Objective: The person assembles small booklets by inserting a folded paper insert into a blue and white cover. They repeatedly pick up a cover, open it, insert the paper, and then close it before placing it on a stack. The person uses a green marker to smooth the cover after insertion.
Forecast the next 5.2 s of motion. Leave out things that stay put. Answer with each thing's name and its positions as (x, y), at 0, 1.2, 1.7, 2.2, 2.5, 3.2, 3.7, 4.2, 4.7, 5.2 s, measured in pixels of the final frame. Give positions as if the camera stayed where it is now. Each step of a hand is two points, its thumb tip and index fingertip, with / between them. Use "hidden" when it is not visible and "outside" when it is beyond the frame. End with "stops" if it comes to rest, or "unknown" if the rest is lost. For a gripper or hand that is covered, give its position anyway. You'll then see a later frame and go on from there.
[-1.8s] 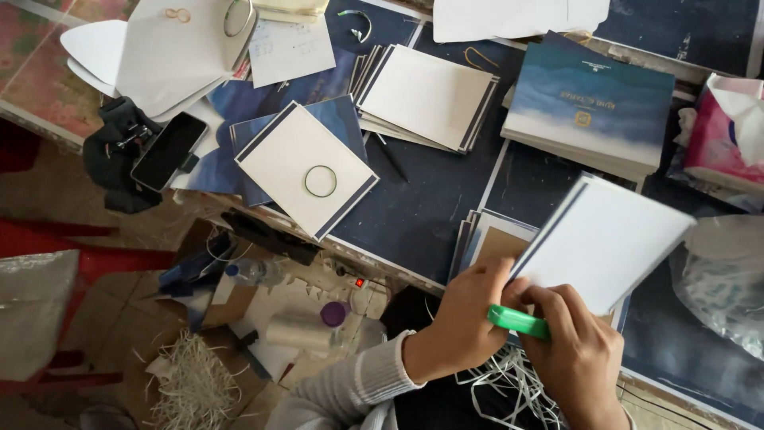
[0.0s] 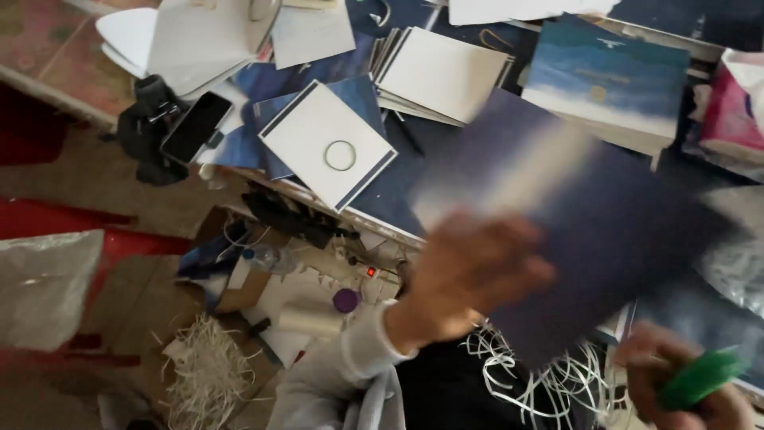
green marker-like tool: (700, 380) hidden outside (656, 338) (631, 294) (627, 291) (628, 291) (639, 298) (633, 293) (626, 286)
blue and white gatefold insert: (571, 221) (754, 303) (653, 324) (541, 281) (531, 261) (524, 264) (539, 253) stops
left hand: (489, 313)/(537, 270) (557, 266)/(582, 240) (503, 258)/(520, 245) (467, 271)/(451, 265) (449, 256)/(435, 262) (443, 259)/(427, 262) (476, 236)/(462, 240) (485, 228)/(473, 236) (484, 229)/(473, 236) (474, 241)/(462, 242)
right hand: (661, 405)/(644, 356) outside outside (620, 315)/(666, 291) (611, 278)/(636, 254) (607, 278)/(631, 255) (609, 279)/(629, 255) (612, 282)/(633, 261) (609, 282)/(633, 258) (606, 279)/(632, 250)

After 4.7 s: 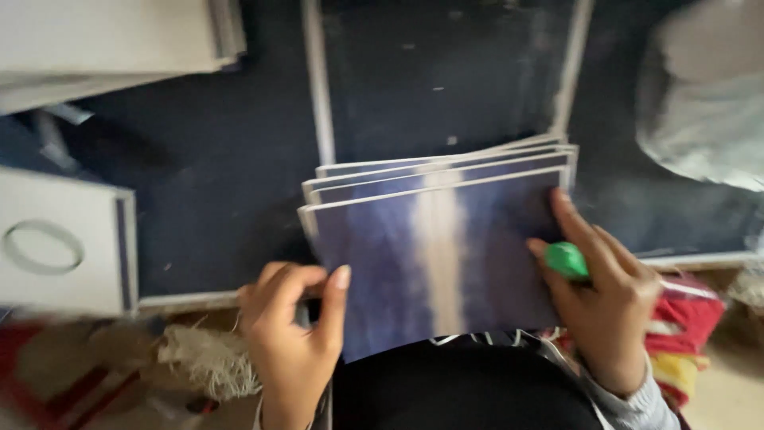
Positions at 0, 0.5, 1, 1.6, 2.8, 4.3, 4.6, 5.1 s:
green marker-like tool: (567, 260) (556, 259) (554, 251) (640, 267) hidden (472, 334) outside outside
blue and white gatefold insert: (442, 260) (440, 256) (436, 255) (444, 260) (436, 258) (473, 280) (499, 260) (532, 279)
left hand: (340, 271)/(329, 291) (340, 270)/(324, 285) (344, 267)/(329, 289) (345, 261)/(324, 287) (348, 271)/(314, 309) (357, 304)/(365, 286) (502, 331)/(508, 293) (502, 391)/(474, 311)
right hand: (534, 241)/(562, 198) (530, 242)/(560, 195) (540, 241)/(560, 191) (564, 282)/(565, 266) unknown

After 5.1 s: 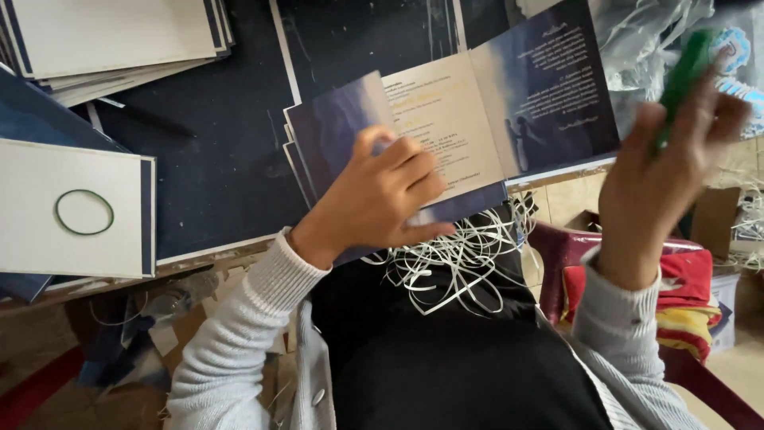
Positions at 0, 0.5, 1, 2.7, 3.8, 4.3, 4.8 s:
green marker-like tool: (680, 86) (565, 115) (426, 51) (415, 145) (412, 167) (406, 239) (468, 144)
blue and white gatefold insert: (444, 129) (373, 158) (377, 161) (398, 184) stops
blue and white gatefold insert: (113, 33) (113, 33) (113, 33) (113, 33) (113, 33) (88, 4) (76, 21)
blue cover with brown cardboard back: hidden hidden hidden outside (403, 158) (405, 156) (390, 132)
left hand: (452, 234)/(423, 190) (312, 234)/(253, 224) (318, 229)/(302, 222) outside (104, 30)/outside outside outside
right hand: (636, 106)/(692, 62) (566, 178)/(554, 146) (416, 106)/(413, 60) (436, 181)/(417, 128) (403, 166)/(405, 135) (437, 223)/(389, 179) (463, 179)/(422, 141)

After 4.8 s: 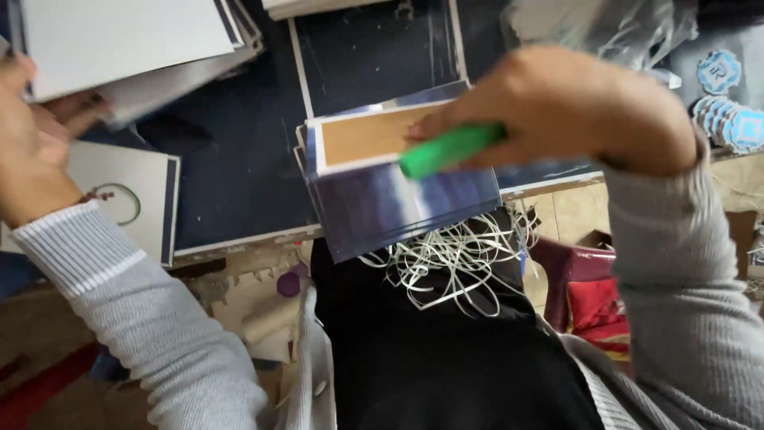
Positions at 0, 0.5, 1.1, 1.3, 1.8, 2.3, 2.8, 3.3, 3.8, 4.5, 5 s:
green marker-like tool: (454, 149) (429, 226) (331, 288) (360, 271) (450, 289) (556, 225) (529, 231) (519, 267) (585, 179) hidden hidden
blue and white gatefold insert: (125, 42) (145, 63) (343, 125) (387, 137) (434, 198) (405, 250) (72, 225) outside (429, 181) (602, 118) (547, 160)
blue cover with brown cardboard back: (382, 135) (403, 169) (448, 198) (448, 198) (448, 198) (448, 198) (448, 198) (448, 198) (422, 176) (402, 160) (381, 177)
white tape backing strips: hidden hidden hidden hidden hidden (487, 221) (394, 202) hidden hidden hidden hidden
left hand: (32, 63)/(39, 64) (72, 103)/(67, 90) (295, 208)/(262, 154) (320, 219)/(303, 151) (383, 374)/(409, 213) (336, 262)/(353, 247) (60, 300)/(13, 271) (91, 300)/(77, 289) (413, 318)/(333, 178) (417, 187)/(425, 146) (442, 276)/(455, 226)
right hand: (448, 179)/(414, 146) (426, 233)/(405, 192) (345, 255)/(333, 249) (355, 258)/(358, 242) (380, 332)/(407, 308) (496, 259)/(510, 246) (494, 256)/(504, 256) (499, 299)/(490, 270) (507, 200)/(534, 145) (708, 167)/(741, 156) unknown

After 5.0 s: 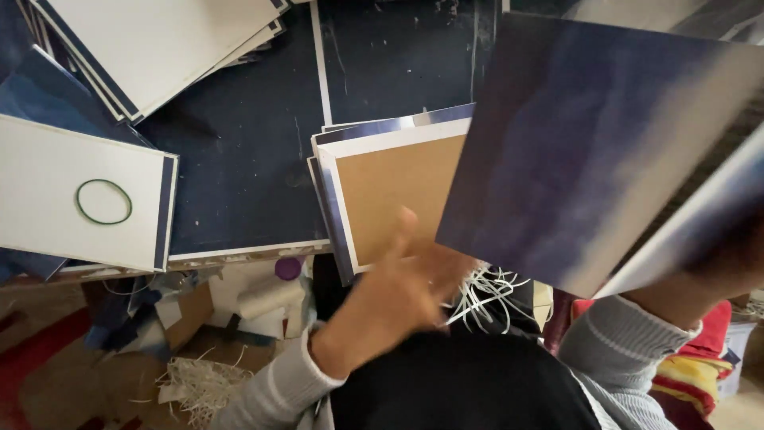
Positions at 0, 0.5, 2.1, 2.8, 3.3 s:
green marker-like tool: hidden (727, 248) (572, 274) (621, 321) (699, 306)
blue and white gatefold insert: (587, 200) (512, 248) (444, 298) (469, 317) (502, 296)
blue cover with brown cardboard back: (400, 197) (400, 197) (470, 154) (450, 207) (465, 184)
left hand: (455, 313)/(476, 262) (371, 265)/(364, 250) (390, 126)/(388, 100) (519, 180)/(532, 139) (446, 141)/(456, 149)

